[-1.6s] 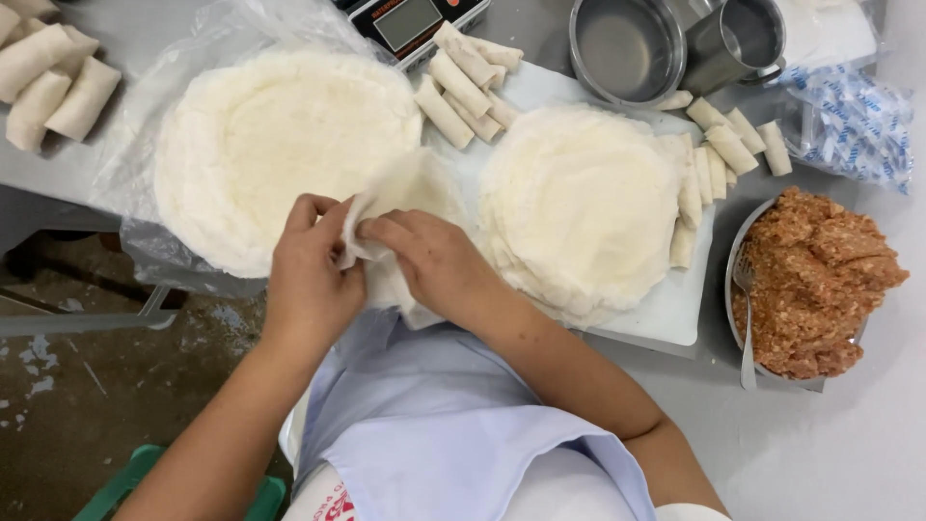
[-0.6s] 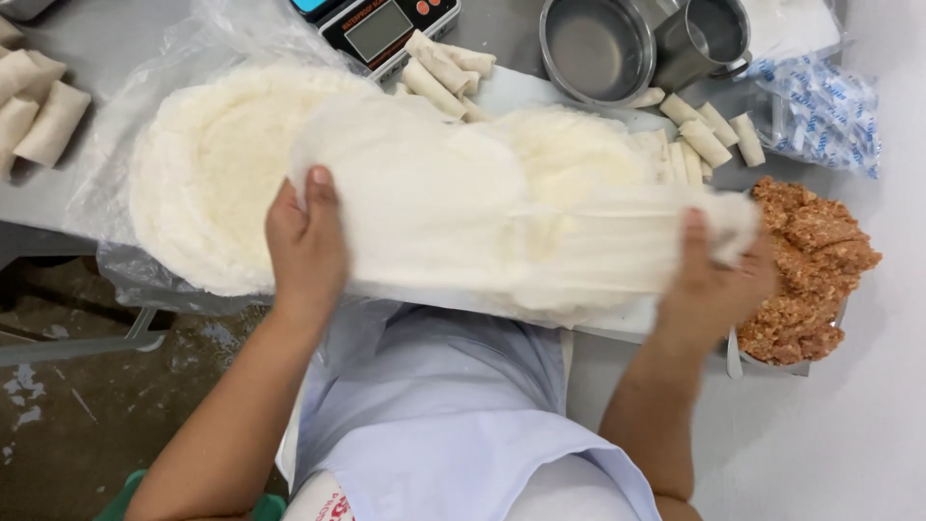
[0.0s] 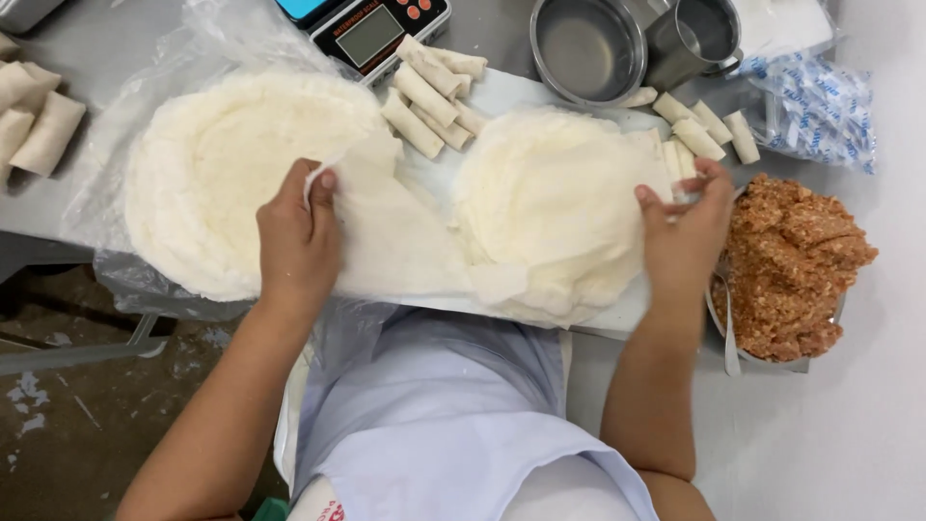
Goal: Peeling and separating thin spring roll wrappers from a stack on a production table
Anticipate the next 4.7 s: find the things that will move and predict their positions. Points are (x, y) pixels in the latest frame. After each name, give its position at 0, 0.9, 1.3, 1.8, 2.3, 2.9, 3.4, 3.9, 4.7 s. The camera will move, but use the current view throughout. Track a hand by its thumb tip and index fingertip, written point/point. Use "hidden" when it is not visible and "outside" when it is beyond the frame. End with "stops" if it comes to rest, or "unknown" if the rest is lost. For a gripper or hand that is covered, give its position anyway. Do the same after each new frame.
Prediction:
thin round spring roll wrapper: (572, 195) (551, 192) stops
thin round spring roll wrapper: (394, 232) (309, 211) (307, 214) (315, 219) (333, 219) (340, 227) (325, 223) (371, 184) (361, 210)
left hand: (325, 177)/(334, 190) (190, 206)/(227, 207) (227, 252)/(246, 244) (281, 264)/(264, 239) (272, 268)/(262, 231) (324, 262)/(291, 223) (253, 245)/(260, 247) (343, 264)/(328, 228) (367, 256)/(332, 219)
right hand: (636, 195)/(697, 166) (513, 202)/(552, 174) (309, 272)/(316, 232) (288, 248)/(284, 240) (308, 248)/(329, 248) (316, 257)/(317, 238) (329, 227)/(334, 193) (396, 324)/(401, 316) (351, 238)/(367, 233)

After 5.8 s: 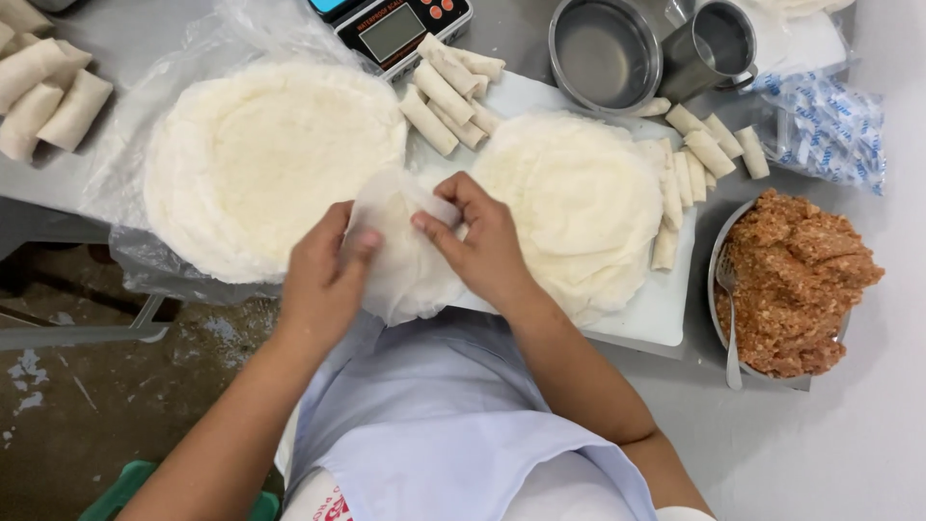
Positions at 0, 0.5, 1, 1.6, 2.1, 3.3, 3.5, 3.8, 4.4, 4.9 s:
thin round spring roll wrapper: (401, 246) (422, 280) (433, 252) (223, 215) (441, 293) hidden hidden hidden hidden hidden
thin round spring roll wrapper: hidden hidden (474, 245) (659, 233) (574, 198) (559, 203) stops
thin bunch of spring roll wrappers: (287, 149) (287, 149) (287, 149) (287, 149) (287, 149) (266, 176) (272, 170) (326, 158) (383, 231) (401, 260)
left hand: (376, 228)/(377, 213) (394, 248)/(384, 235) (442, 257)/(411, 225) (127, 174)/(143, 164) (472, 284)/(473, 226) (238, 221)/(215, 205) (295, 207)/(259, 191) (277, 229)/(249, 176) (376, 285)/(369, 238) (372, 247)/(391, 228)
right hand: (416, 218)/(435, 207) (453, 227)/(467, 223) (471, 220)/(480, 218) (726, 208)/(722, 196) (618, 205)/(676, 159) (302, 219)/(294, 218) (295, 242)/(319, 199) (378, 171)/(398, 163) (438, 197)/(427, 193) (389, 241)/(417, 201)

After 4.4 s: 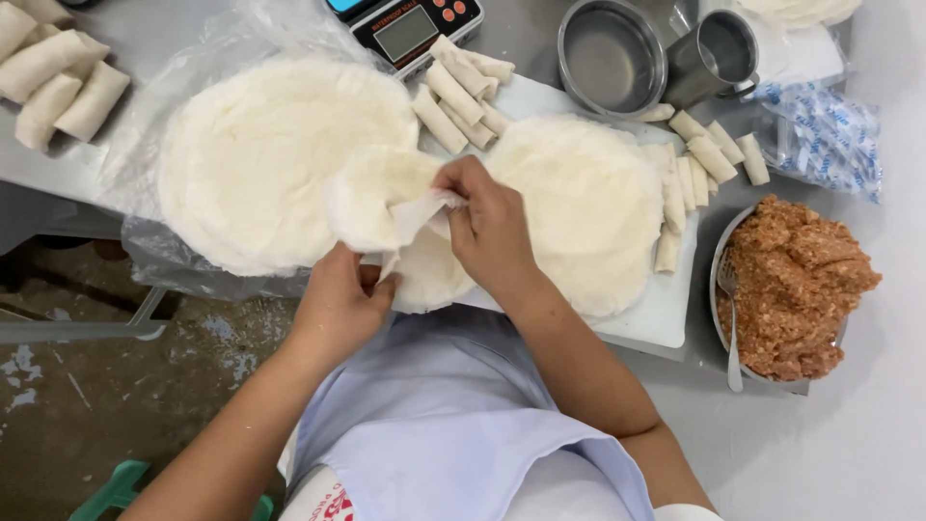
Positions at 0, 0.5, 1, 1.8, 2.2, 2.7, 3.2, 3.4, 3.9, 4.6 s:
thin bunch of spring roll wrappers: (398, 224) (415, 252) (467, 236) (483, 270) (494, 277) (501, 240) (431, 188) (423, 190) (428, 187) (425, 211)
thin round spring roll wrapper: hidden hidden hidden hidden (567, 252) (613, 256) (650, 218) (584, 195) (583, 204) (583, 204)
left hand: (383, 281)/(377, 235) (382, 242)/(401, 224) (413, 233)/(432, 239) (448, 264)/(449, 249) (448, 254)/(454, 272) (442, 235)/(425, 254) (356, 179)/(359, 172) (358, 260)/(342, 222) (396, 267)/(369, 222) (368, 253)/(373, 214)
right hand: (449, 194)/(439, 189) (399, 236)/(428, 197) (566, 178)/(578, 193) (520, 217)/(523, 235) (574, 199)/(588, 214) (664, 195)/(682, 213) (693, 200)/(714, 121) (676, 140)/(724, 127) (406, 242)/(408, 242) (429, 231)/(402, 219)

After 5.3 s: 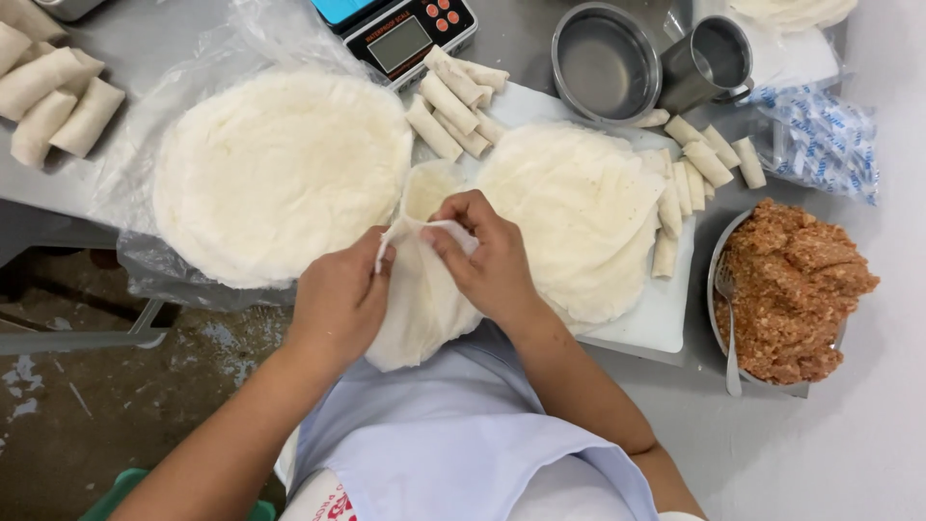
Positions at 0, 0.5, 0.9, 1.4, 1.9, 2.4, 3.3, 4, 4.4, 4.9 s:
thin bunch of spring roll wrappers: (424, 268) (445, 279) (466, 233) (403, 212) (413, 202) (415, 204) (413, 206) (403, 244) (409, 268) (427, 287)
thin round spring roll wrapper: hidden hidden (641, 257) (633, 232) (572, 211) stops
left hand: (384, 256)/(395, 245) (414, 238)/(408, 263) (393, 185)/(376, 219) (312, 215)/(331, 211) (359, 277)/(352, 258) (375, 266)/(368, 264) (394, 281)/(369, 251) (333, 300)/(369, 242) (375, 255)/(379, 250) (388, 270)/(405, 247)
right hand: (428, 230)/(442, 220) (470, 211)/(492, 217) (720, 224)/(737, 233) (717, 187)/(728, 151) (363, 298)/(379, 261) (383, 268)/(393, 267) (389, 285)/(401, 275) (458, 255)/(420, 221) (398, 296)/(427, 226) (445, 246)/(451, 248)

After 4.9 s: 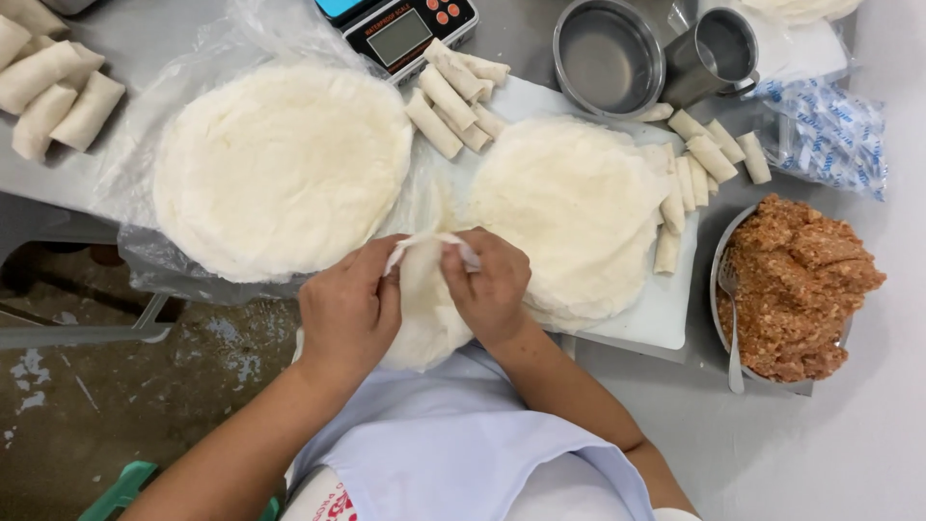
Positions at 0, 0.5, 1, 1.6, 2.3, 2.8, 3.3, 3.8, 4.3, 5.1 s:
thin bunch of spring roll wrappers: (427, 282) (453, 286) (483, 259) (411, 208) (409, 199) (412, 201) (413, 201) (410, 232) (408, 244) (457, 267)
thin round spring roll wrapper: hidden hidden (610, 269) (683, 250) (571, 206) stops
left hand: (388, 265)/(405, 243) (408, 252)/(424, 257) (416, 218)/(431, 237) (330, 176)/(332, 159) (363, 268)/(348, 245) (364, 274)/(353, 248) (365, 270)/(361, 249) (353, 286)/(366, 234) (346, 262)/(362, 244) (382, 217)/(399, 250)
right hand: (445, 242)/(451, 244) (539, 217)/(528, 224) (678, 231)/(686, 253) (747, 176)/(738, 136) (373, 268)/(374, 259) (390, 264)/(387, 252) (391, 269)/(387, 267) (432, 236)/(414, 208) (442, 228)/(427, 215) (542, 204)/(551, 215)

